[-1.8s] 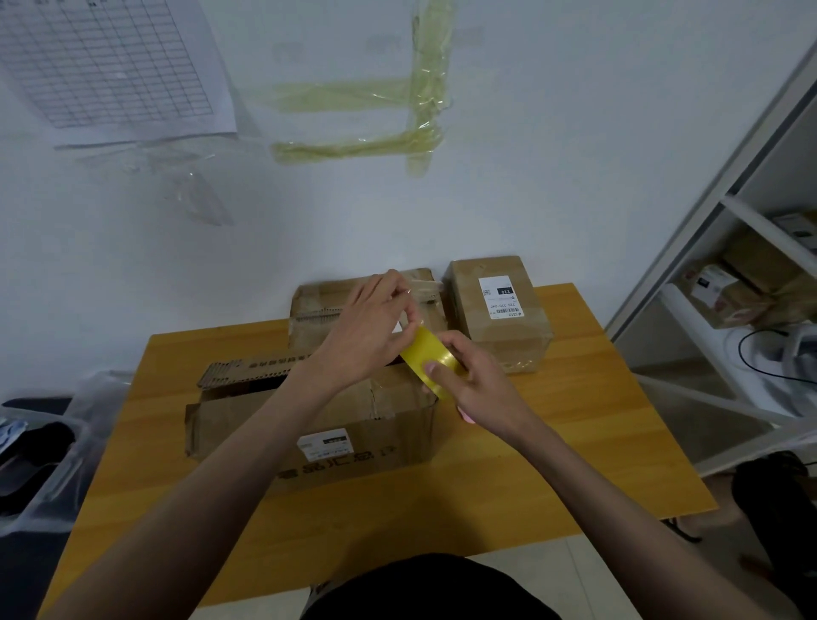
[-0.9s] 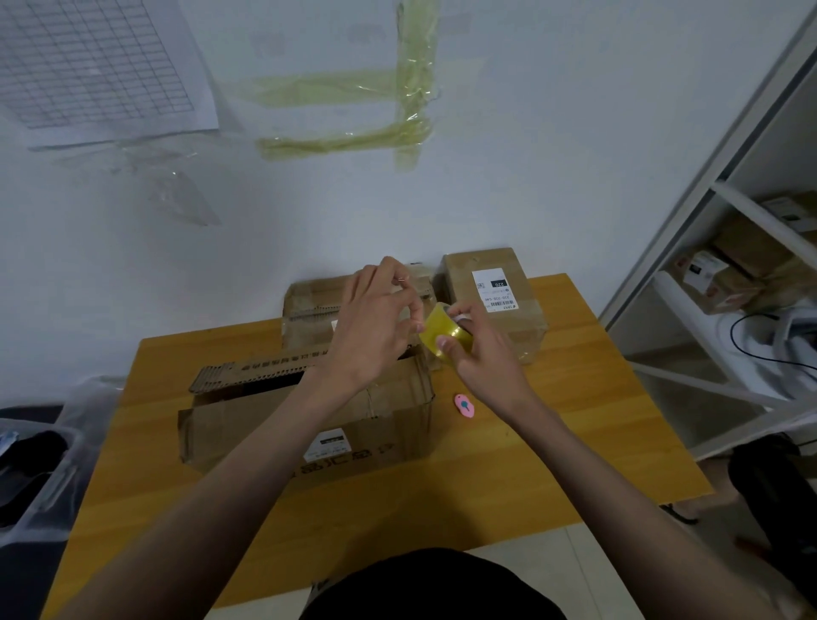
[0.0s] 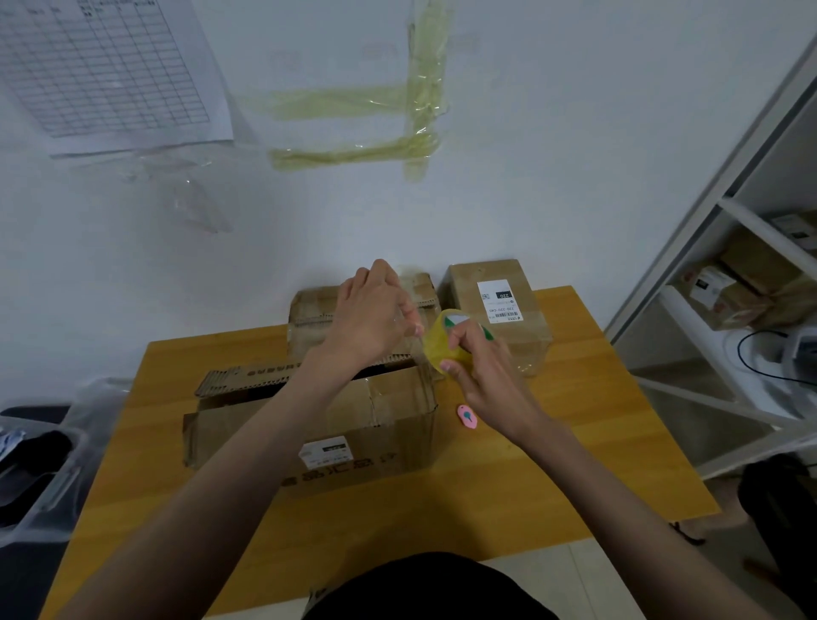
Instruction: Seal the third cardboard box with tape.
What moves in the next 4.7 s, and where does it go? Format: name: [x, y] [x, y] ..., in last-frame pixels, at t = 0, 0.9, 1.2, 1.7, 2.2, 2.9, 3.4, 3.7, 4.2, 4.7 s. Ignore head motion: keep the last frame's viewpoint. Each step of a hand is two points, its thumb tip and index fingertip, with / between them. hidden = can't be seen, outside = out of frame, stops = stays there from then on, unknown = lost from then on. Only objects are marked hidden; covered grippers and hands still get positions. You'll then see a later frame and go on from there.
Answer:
yellow tape roll: [454, 343] [473, 444] [467, 470] [478, 466] stops
cardboard box with black Chinese lettering: [315, 421] [315, 421] [315, 421] [315, 421] [315, 421] [315, 421] [321, 420] [291, 451] [292, 496] [305, 492]
small piece of clear tape: [414, 320] [407, 323] [375, 338] [399, 339] [401, 331] [445, 315] [402, 341] [375, 339] [293, 414] [309, 514]
left hand: [424, 324]/[418, 321] [419, 333]/[405, 309] [375, 353]/[376, 332] [392, 357]/[390, 332] [400, 353]/[400, 330] [312, 417]/[317, 335] [315, 468]/[334, 366] [291, 465]/[293, 380] [230, 482]/[227, 460] [231, 485]/[248, 490]
right hand: [445, 359]/[453, 350] [471, 429]/[487, 428] [472, 462]/[483, 457] [457, 360]/[449, 362] [417, 346]/[409, 345] [461, 325]/[463, 324] [414, 344]/[419, 344] [388, 341]/[392, 340] [304, 412]/[311, 411] [317, 508]/[324, 507]

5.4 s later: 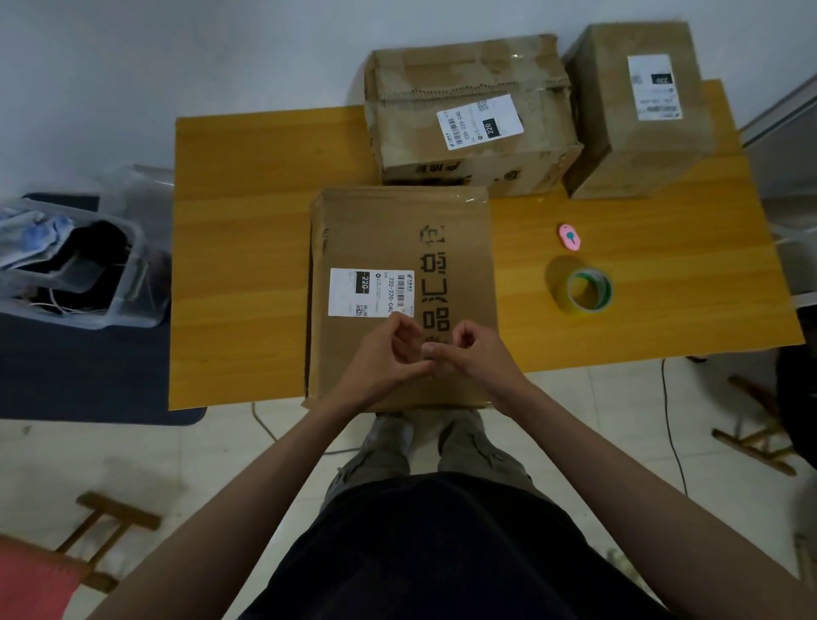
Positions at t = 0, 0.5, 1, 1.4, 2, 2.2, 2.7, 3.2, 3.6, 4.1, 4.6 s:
small piece of clear tape: [429, 343] [430, 365] [431, 375] [433, 376] [432, 376] [431, 376] [431, 372] [429, 372] [428, 379] stops
left hand: [437, 365]/[421, 336] [409, 364]/[401, 355] [413, 368]/[404, 358] [417, 365]/[408, 354] [415, 364]/[406, 355] [416, 364]/[405, 355] [426, 362]/[396, 320] [426, 361]/[397, 325] [403, 367]/[379, 326] [432, 381]/[410, 335] [469, 315]/[449, 299]
right hand: [424, 350]/[455, 347] [445, 360]/[446, 361] [445, 370]/[451, 367] [439, 368]/[447, 364] [440, 369]/[452, 362] [441, 370]/[456, 359] [436, 361]/[473, 326] [434, 367]/[469, 330] [445, 375]/[472, 339] [541, 301]/[554, 301] [588, 306]/[581, 301]

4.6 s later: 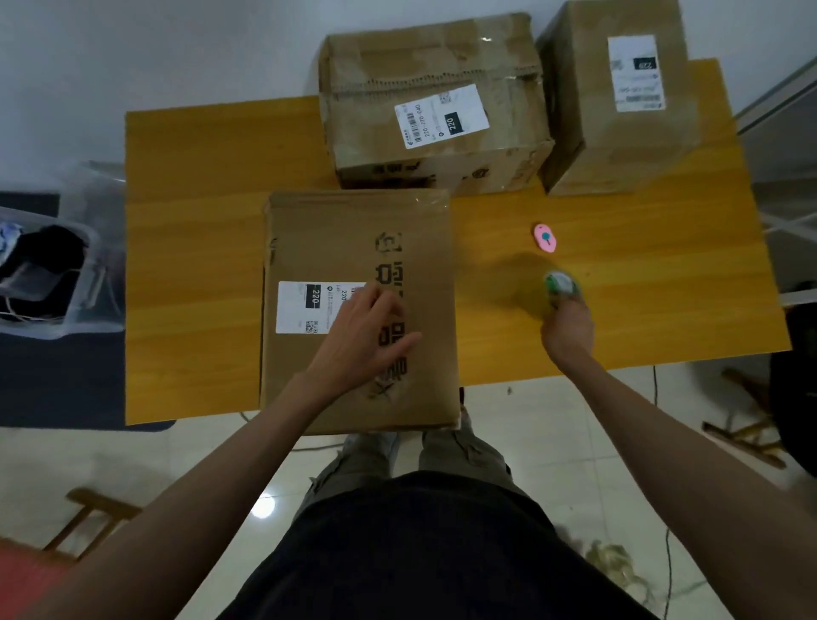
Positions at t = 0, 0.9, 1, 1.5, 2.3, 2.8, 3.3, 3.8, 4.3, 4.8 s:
yellow tape roll: [557, 291] [362, 299] [351, 300] [375, 294] [434, 307] [453, 255] [447, 230] [411, 240] [411, 198] [410, 163]
cardboard box with black Chinese lettering: [360, 309] [360, 309] [360, 309] [360, 309] [365, 311] [334, 292] [292, 239] stops
left hand: [418, 335]/[401, 316] [337, 257]/[347, 257] [326, 261]/[331, 261] [297, 260]/[301, 259] [292, 296]/[298, 317] [326, 273]/[273, 256] [324, 278]/[309, 166] [353, 154]/[378, 143] [373, 161]/[379, 161] outside
right hand: [558, 315]/[552, 308] [385, 342]/[393, 318] [378, 342]/[382, 319] [375, 329]/[393, 285] [446, 313]/[433, 313] [468, 262]/[451, 244] [460, 238]/[455, 234] [427, 233]/[434, 240] [450, 185]/[464, 129] [426, 161]/[426, 202]

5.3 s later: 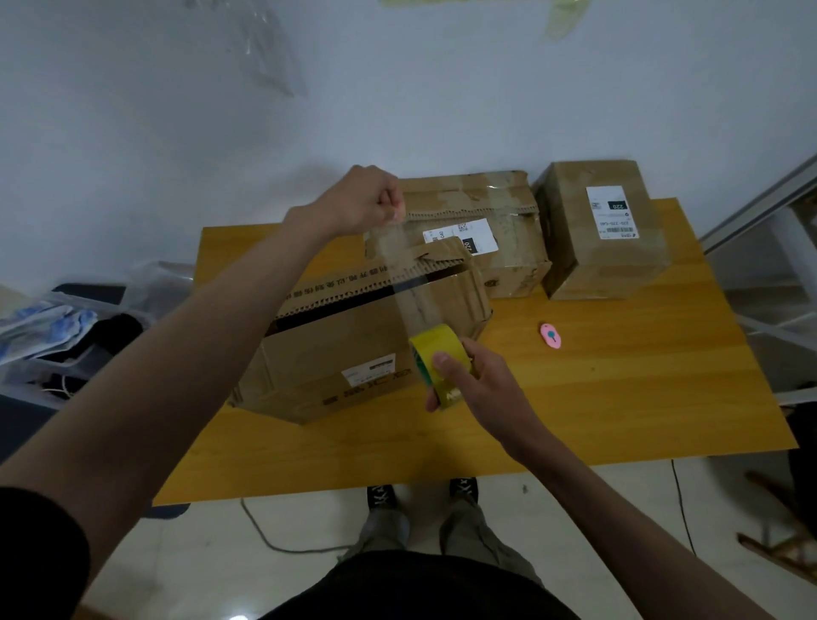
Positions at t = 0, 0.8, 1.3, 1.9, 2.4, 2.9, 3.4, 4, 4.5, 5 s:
yellow tape roll: [442, 364] [439, 372] [438, 374] [440, 381] [440, 370] [463, 384] [422, 341] [395, 351] stops
cardboard box with black Chinese lettering: [360, 332] [360, 332] [360, 332] [363, 331] [361, 332] [361, 343] [382, 405] [394, 417] stops
left hand: [391, 214]/[396, 216] [399, 242]/[401, 249] [399, 228]/[405, 213] [408, 368]/[424, 281] [404, 354]/[423, 272] [407, 332]/[411, 258] [331, 358]/[317, 332] [323, 377]/[300, 344] [376, 386]/[339, 345] [396, 386]/[354, 345]
right hand: [438, 352]/[427, 358] [432, 360]/[425, 371] [433, 361]/[423, 371] [437, 365]/[423, 375] [421, 395]/[429, 375] [449, 405]/[460, 382] [427, 354]/[437, 333] [411, 356]/[405, 334] [398, 355]/[392, 333] [409, 358]/[403, 329]

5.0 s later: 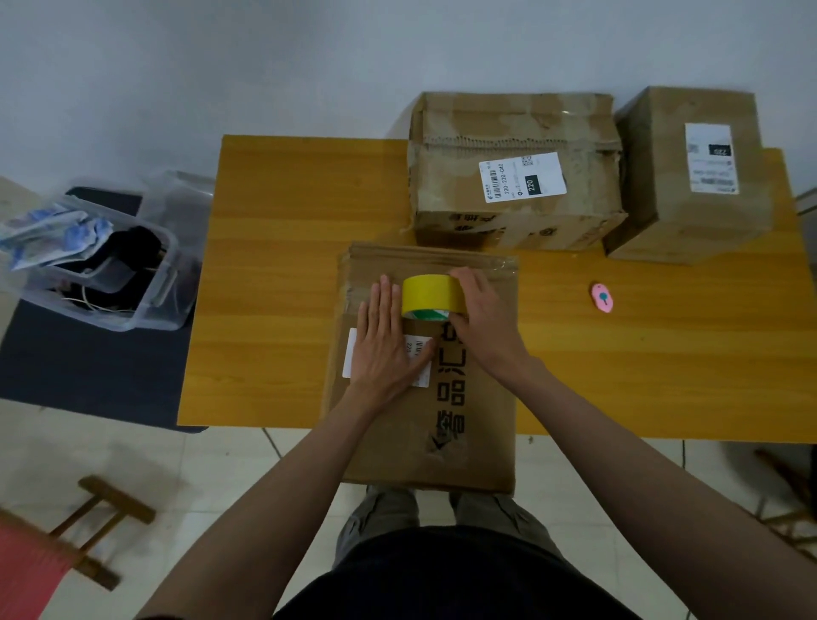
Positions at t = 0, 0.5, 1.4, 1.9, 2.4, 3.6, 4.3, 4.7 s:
yellow tape roll: [433, 298] [457, 300] [511, 310] [528, 316] [529, 320] [551, 341] [548, 341] [557, 335]
left hand: [433, 337]/[390, 288] [436, 340]/[395, 289] [440, 342]/[401, 290] [442, 343]/[401, 290] [483, 353]/[441, 295] [539, 358]/[483, 299] [394, 293]/[393, 317] [387, 291]/[390, 325]
right hand: [452, 309]/[449, 276] [476, 311]/[469, 275] [523, 312]/[509, 280] [549, 314]/[509, 302] [539, 341]/[546, 301] [559, 360]/[569, 336] [518, 356]/[512, 358] [535, 346]/[531, 346]

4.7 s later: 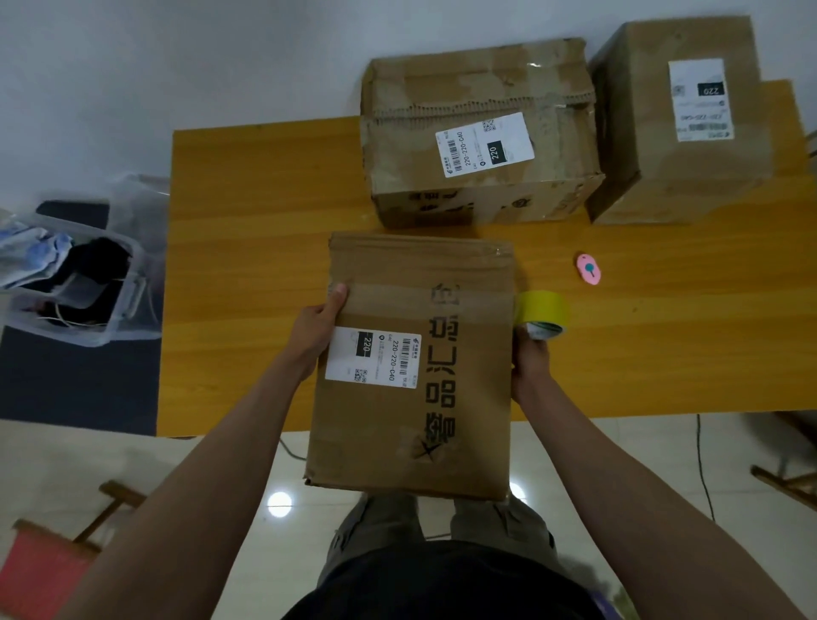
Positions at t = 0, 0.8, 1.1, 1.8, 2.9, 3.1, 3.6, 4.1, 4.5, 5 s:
yellow tape roll: [540, 314] [425, 232] [394, 240] [431, 226] [472, 256] [468, 258] [448, 260] [375, 266] [365, 274] [367, 276]
cardboard box with black Chinese lettering: [415, 364] [439, 345] [409, 349] [390, 348] [391, 347] [386, 348] [360, 349] [362, 349] [419, 352] [420, 351]
left hand: [345, 285]/[356, 320] [371, 304]/[383, 314] [272, 241]/[283, 228] [377, 312]/[349, 186] [380, 309]/[346, 183] [406, 309]/[349, 197] [412, 283]/[310, 215] [316, 291]/[285, 234] [359, 320]/[327, 267] [375, 320]/[368, 232]
right hand: [517, 328]/[514, 328] [448, 243]/[465, 202] [411, 251]/[436, 211] [466, 229]/[446, 179] [491, 256]/[476, 237] [484, 259]/[474, 240] [473, 267]/[468, 232] [383, 278]/[397, 252] [378, 290]/[381, 266] [390, 288]/[381, 256]

